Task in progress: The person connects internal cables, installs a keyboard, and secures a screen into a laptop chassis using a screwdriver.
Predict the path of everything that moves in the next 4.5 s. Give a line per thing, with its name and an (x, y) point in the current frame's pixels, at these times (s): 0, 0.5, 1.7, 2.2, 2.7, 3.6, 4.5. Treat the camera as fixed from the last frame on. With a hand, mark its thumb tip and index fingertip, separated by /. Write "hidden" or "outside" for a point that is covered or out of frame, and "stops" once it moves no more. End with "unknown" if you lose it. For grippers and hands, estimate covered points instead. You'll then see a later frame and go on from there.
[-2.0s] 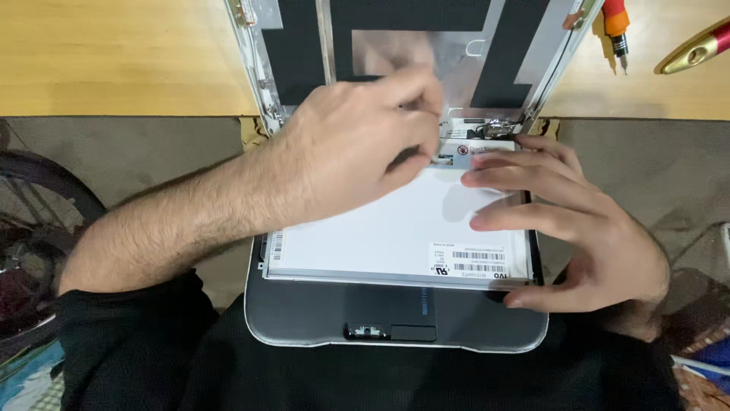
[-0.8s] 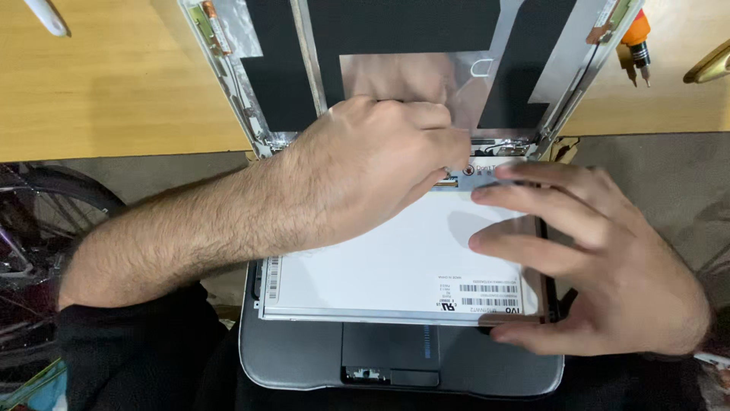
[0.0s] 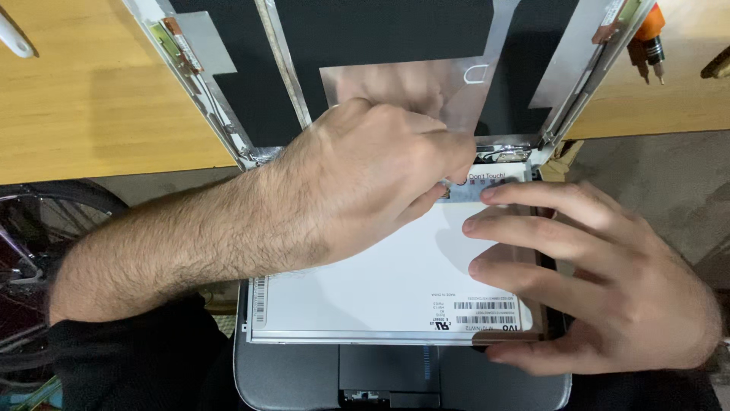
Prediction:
display cable with blue-tabbed connector: (446, 186) (439, 185) (423, 179) (432, 184) (432, 184) (430, 180) (434, 187)
left hand: (432, 182)/(441, 177) (417, 169)/(428, 182) (410, 166)/(453, 137) (420, 176)/(451, 153) (422, 184)/(457, 151) (396, 181)/(462, 132) (389, 175)/(461, 142)
right hand: (487, 352)/(486, 273) (477, 352)/(480, 273) (473, 348)/(474, 272) (474, 347)/(475, 270) (474, 353)/(474, 273) stops

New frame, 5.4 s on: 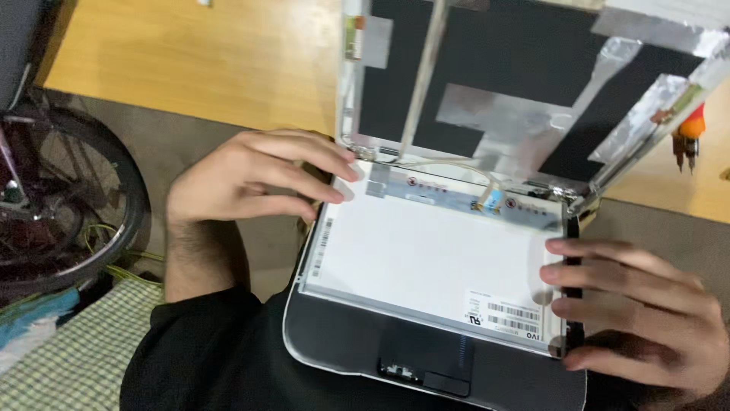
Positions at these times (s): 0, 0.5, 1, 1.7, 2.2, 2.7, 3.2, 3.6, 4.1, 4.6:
LCD screen panel: (436, 253) (458, 244) (516, 113) (500, 94) (505, 94) (506, 94) (495, 93) (490, 96) (495, 103) (498, 102)
small black and white laptop: (456, 194) (456, 194) (456, 194) (456, 194) (456, 194) (457, 212) (453, 204) (452, 205) (452, 210) (468, 216)
orange and red screwdriver: (691, 128) (691, 128) (691, 128) (691, 128) (691, 128) (691, 128) (691, 128) (691, 128) (691, 128) outside
left hand: (314, 224)/(340, 202) (329, 197)/(335, 183) (332, 121)/(335, 123) (343, 109)/(343, 110) (344, 104)/(342, 106) (359, 92)/(348, 24) (357, 61)/outside (353, 65)/outside (365, 60)/outside (575, 82)/(625, 50)
right hand: (566, 364)/(558, 309) (644, 353)/(605, 286) (693, 226)/(689, 196) (679, 139)/(655, 166) (664, 148)/(649, 154) (614, 165)/(678, 120) (587, 161)/(686, 84) (586, 166)/(669, 95) (568, 177)/(653, 120) outside

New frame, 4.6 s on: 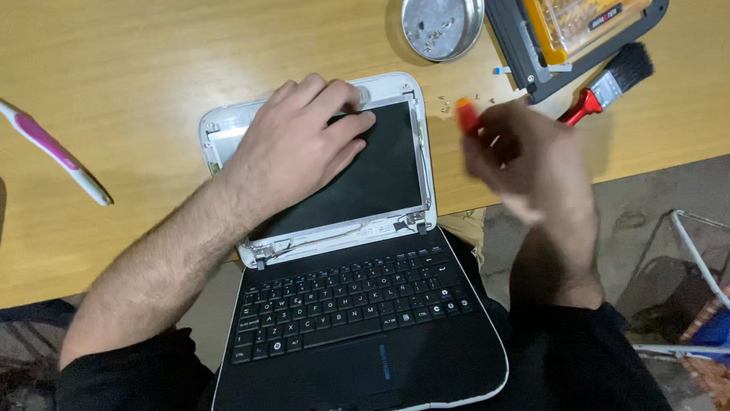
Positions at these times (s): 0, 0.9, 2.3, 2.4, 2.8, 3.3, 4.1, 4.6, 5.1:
orange and red screwdriver: (472, 121) (507, 113) (497, 91) (498, 92) (490, 93) (488, 98) (480, 95) (474, 95) (441, 86)
left hand: (359, 145)/(366, 119) (383, 187)/(375, 122) (418, 106)/(411, 101) (419, 107)/(409, 102) (421, 108)/(410, 104) (422, 116)/(411, 97) (404, 152)/(400, 112) (406, 156)/(405, 106) (407, 163)/(405, 108)
right hand: (472, 138)/(481, 127) (483, 109)/(509, 93) (466, 81)/(503, 74) (466, 82)/(503, 74) (459, 86)/(499, 77) (457, 90)/(497, 81) (452, 91)/(487, 76) (437, 93)/(473, 72) (431, 97)/(451, 47)

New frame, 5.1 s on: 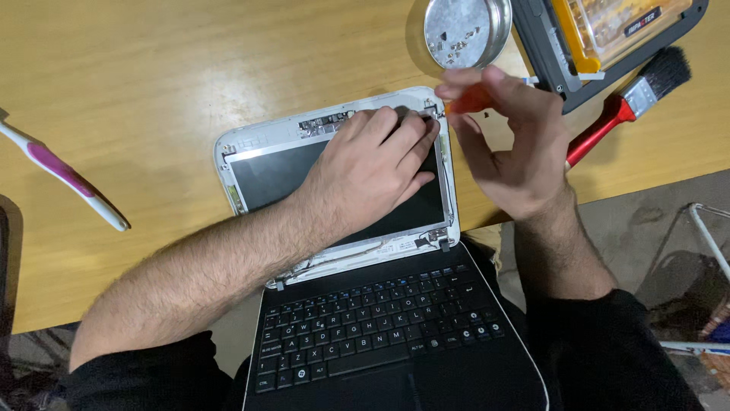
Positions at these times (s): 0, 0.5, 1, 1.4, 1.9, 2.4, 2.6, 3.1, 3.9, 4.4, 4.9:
LCD screen panel: (342, 194) (343, 193) (343, 195) (341, 195) (339, 197) (338, 196) (339, 195) (338, 197) (322, 187) (340, 188) (336, 189)
orange and red screwdriver: (470, 102) (473, 101) (483, 103) (461, 119) (456, 118) (444, 120) (451, 120) (446, 116) (499, 98) (553, 167) (526, 161)
left hand: (429, 177)/(428, 122) (430, 177)/(428, 123) (430, 176)/(429, 122) (429, 176)/(429, 124) (427, 177)/(428, 126) (427, 176)/(426, 127) (427, 178)/(427, 129) (427, 178)/(425, 130) (430, 181)/(431, 120) (421, 204)/(434, 137) (321, 225)/(317, 208)
right hand: (457, 112)/(487, 66) (464, 103)/(496, 80) (465, 100)/(503, 87) (464, 128)/(477, 115) (499, 119)/(499, 104) (486, 116)/(501, 118) (465, 133)/(492, 110) (491, 104)/(493, 103) (538, 67)/(561, 97) (540, 157)/(542, 152) (508, 148)/(516, 145)

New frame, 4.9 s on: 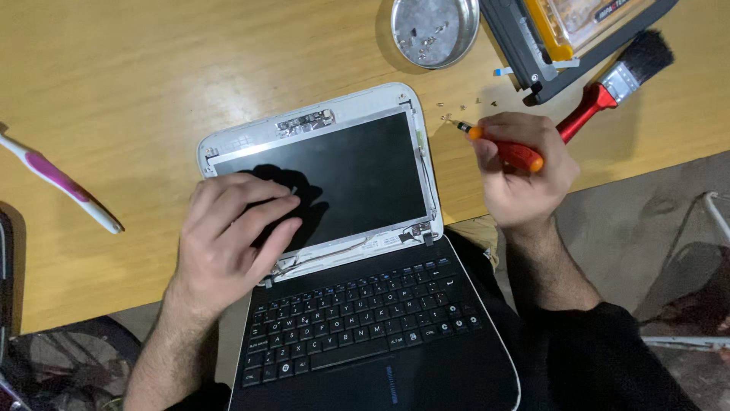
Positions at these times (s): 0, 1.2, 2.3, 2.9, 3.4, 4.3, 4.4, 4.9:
orange and red screwdriver: (502, 147) (352, 56) (234, 241) (236, 240) (240, 243) (237, 288) (243, 283) (244, 276)
tiny screw: (446, 119) (274, 95) (222, 277) (225, 278) (227, 277) hidden hidden hidden
left hand: (300, 218)/(295, 202) (277, 74)/(276, 62) (217, 287)/(217, 288) (222, 292)/(228, 280) (224, 282)/(233, 275) (231, 282)/(227, 286) (220, 288)/(227, 284) (227, 283)/(233, 281)
right hand: (483, 135)/(492, 132) (322, 42)/(328, 43) (230, 271)/(217, 251) (227, 262)/(219, 249) (233, 266)/(220, 251) (220, 275)/(245, 288) (233, 267)/(247, 279) (222, 278)/(250, 274)

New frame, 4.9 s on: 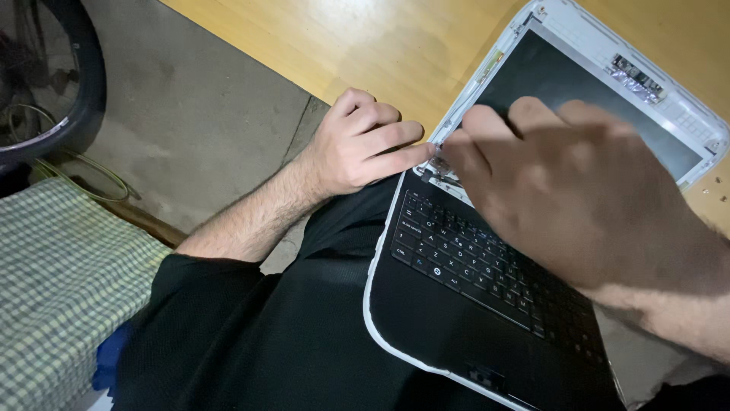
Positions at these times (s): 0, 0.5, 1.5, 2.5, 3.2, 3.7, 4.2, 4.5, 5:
orange and red screwdriver: (479, 158) (485, 153) hidden hidden (463, 170) (456, 134) (452, 147) (452, 150) (472, 138)
left hand: (424, 143)/(430, 146) (422, 143)/(430, 147) (423, 144)/(426, 148) (420, 160)/(428, 147) (423, 164)/(423, 147) (421, 146)/(432, 147) (422, 153)/(431, 149) stops
right hand: (460, 141)/(500, 164) (467, 147)/(492, 155) (455, 147)/(490, 163) (454, 149)/(448, 161) (456, 193)/(427, 160) (470, 144)/(446, 143) (447, 163)/(442, 150) (449, 157)/(441, 143) (441, 155)/(492, 134)

